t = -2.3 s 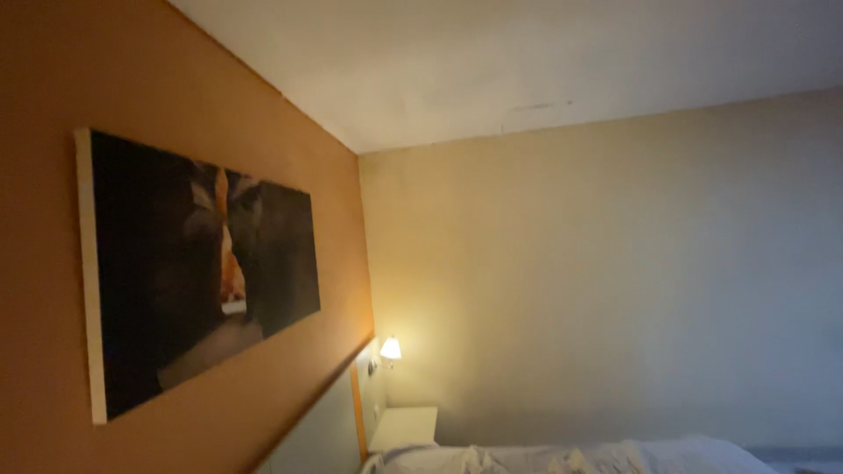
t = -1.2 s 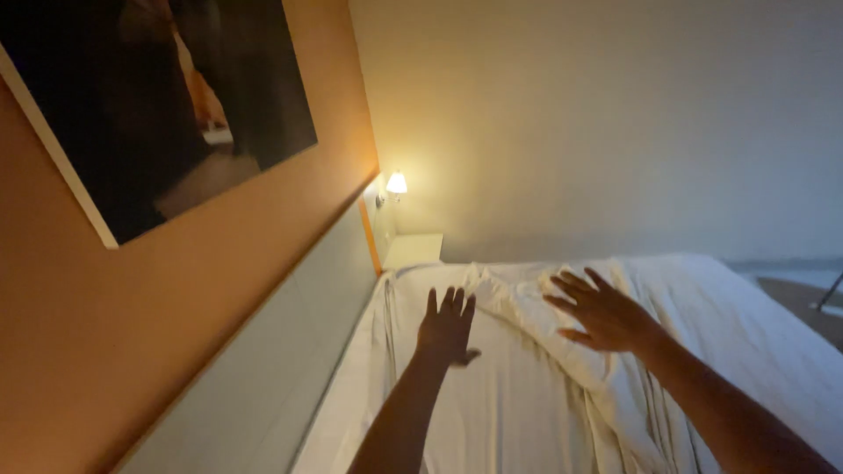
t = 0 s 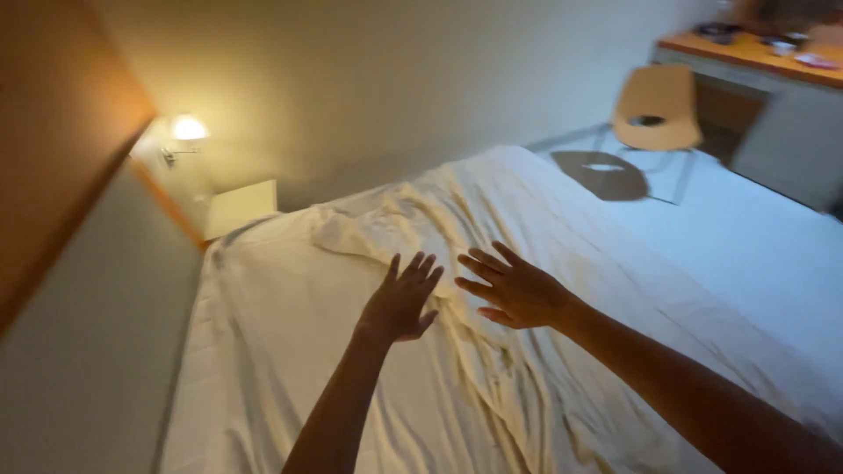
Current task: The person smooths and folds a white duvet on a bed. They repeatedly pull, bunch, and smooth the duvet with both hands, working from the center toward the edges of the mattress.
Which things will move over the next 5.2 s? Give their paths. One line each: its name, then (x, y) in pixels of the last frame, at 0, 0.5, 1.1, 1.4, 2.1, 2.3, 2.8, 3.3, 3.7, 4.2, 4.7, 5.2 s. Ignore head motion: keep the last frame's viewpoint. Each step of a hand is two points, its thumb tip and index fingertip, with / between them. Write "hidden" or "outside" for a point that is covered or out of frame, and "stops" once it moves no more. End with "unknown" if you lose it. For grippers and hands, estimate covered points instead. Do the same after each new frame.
left hand: (433, 317)/(436, 269) (475, 307)/(478, 261) (511, 325)/(515, 276) (529, 333)/(529, 279) (463, 414)/(439, 360) (445, 432)/(420, 377) (473, 403)/(458, 351) (478, 372)/(463, 329) (465, 379)/(451, 339) (445, 442)/(433, 394) (480, 455)/(475, 407) (485, 456)/(477, 411)
right hand: (477, 314)/(455, 280) (529, 305)/(521, 266) (573, 341)/(570, 296) (608, 341)/(605, 296) (534, 388)/(514, 347) (518, 395)/(500, 354) (540, 379)/(528, 340) (527, 346)/(515, 314) (519, 355)/(508, 325) (505, 426)/(498, 386) (543, 439)/(533, 397) (538, 430)/(526, 394)

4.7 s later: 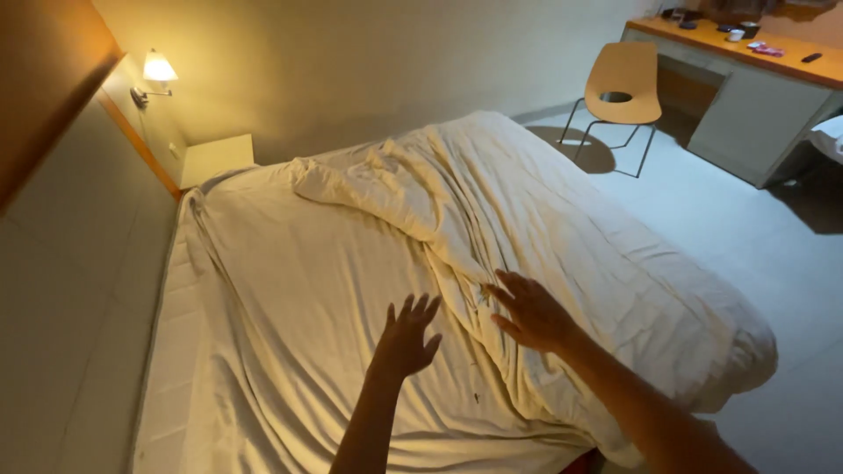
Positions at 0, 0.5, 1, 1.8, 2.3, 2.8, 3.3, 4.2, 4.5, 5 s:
left hand: (439, 338)/(437, 298) (445, 346)/(440, 308) (417, 368)/(412, 339) (422, 354)/(410, 333) (424, 357)/(413, 335) (429, 353)/(417, 330) (458, 315)/(446, 289) (469, 299)/(454, 278) (460, 296)/(457, 286) (445, 317)/(444, 308)
right hand: (493, 319)/(487, 285) (491, 319)/(483, 291) (478, 337)/(472, 317) (459, 335)/(460, 315) (457, 341)/(458, 323) (455, 344)/(458, 328) (472, 328)/(478, 305) (469, 318)/(486, 296) (479, 325)/(479, 308) (473, 343)/(467, 332)

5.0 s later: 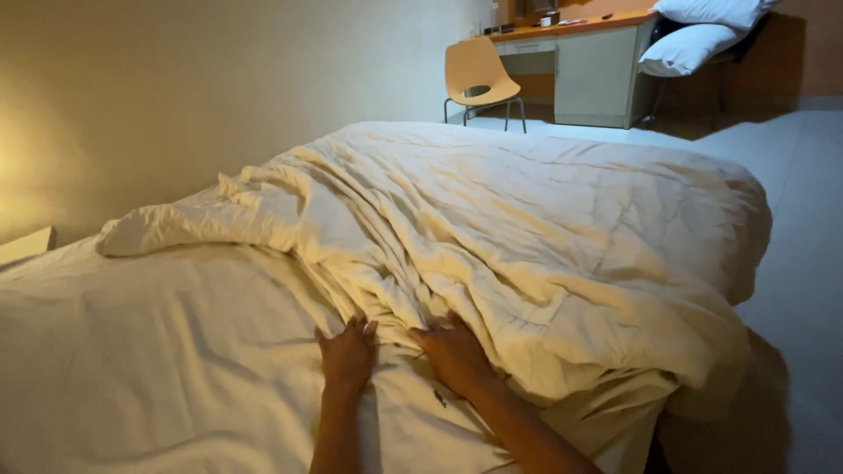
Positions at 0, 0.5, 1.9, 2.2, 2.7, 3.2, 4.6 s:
left hand: (371, 334)/(368, 324) (374, 324)/(357, 306) (378, 334)/(365, 331) (376, 334)/(370, 343) (323, 303)/(302, 296) (337, 275)/(298, 264) (341, 297)/(312, 290)
right hand: (427, 347)/(411, 336) (431, 329)/(432, 287) (426, 338)/(434, 326) (422, 342)/(422, 316) (348, 334)/(360, 289) (346, 322)/(359, 267) (332, 298)/(342, 255)

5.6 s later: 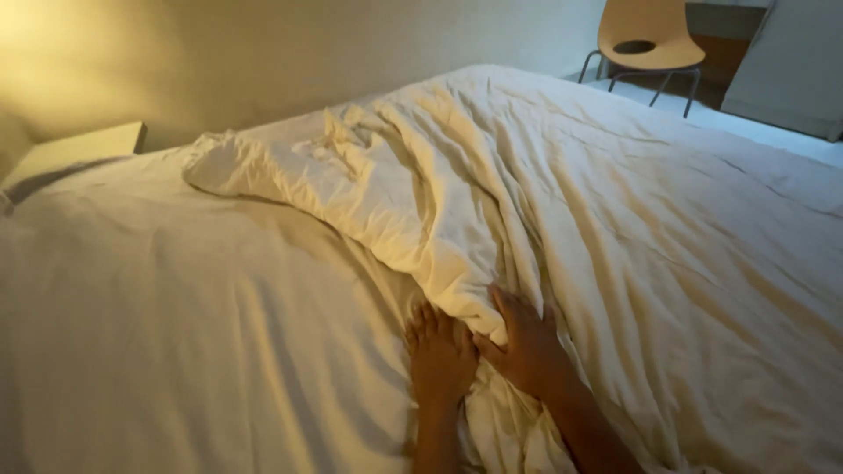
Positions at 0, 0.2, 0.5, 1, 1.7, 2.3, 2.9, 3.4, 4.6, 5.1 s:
left hand: (465, 328)/(438, 304) (469, 331)/(437, 305) (465, 331)/(445, 301) (464, 339)/(443, 312) (438, 355)/(414, 317) (430, 347)/(401, 315) (425, 365)/(393, 323) (430, 377)/(392, 335) (398, 444)/(368, 403) (418, 473)/(371, 424)
right hand: (476, 338)/(496, 286) (479, 339)/(495, 288) (472, 337)/(493, 279) (476, 346)/(492, 289) (451, 368)/(490, 302) (449, 371)/(456, 324) (458, 377)/(453, 331) (455, 390)/(446, 341) outside/(438, 442) outside/(445, 458)

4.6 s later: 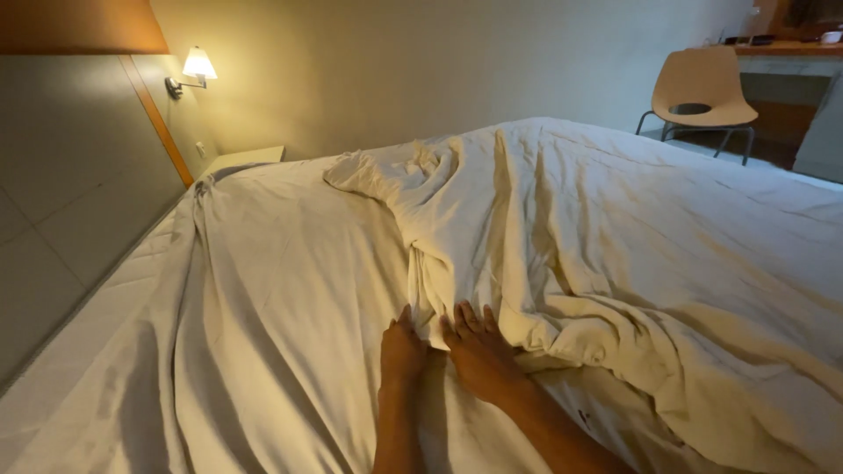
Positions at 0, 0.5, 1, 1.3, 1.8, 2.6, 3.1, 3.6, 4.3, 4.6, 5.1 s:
left hand: (420, 334)/(406, 304) (430, 346)/(406, 309) (446, 319)/(431, 299) (456, 309)/(434, 290) (476, 312)/(451, 292) (494, 333)/(456, 310) (504, 335)/(451, 313) (485, 334)/(450, 319) stops
right hand: (457, 353)/(445, 317) (452, 361)/(447, 322) (513, 327)/(507, 302) (546, 323)/(547, 294) (552, 346)/(558, 309) (531, 324)/(538, 298) (519, 319)/(526, 296) (512, 338)/(525, 309) (510, 340)/(517, 306) (509, 341)/(517, 307) (496, 365)/(507, 304)

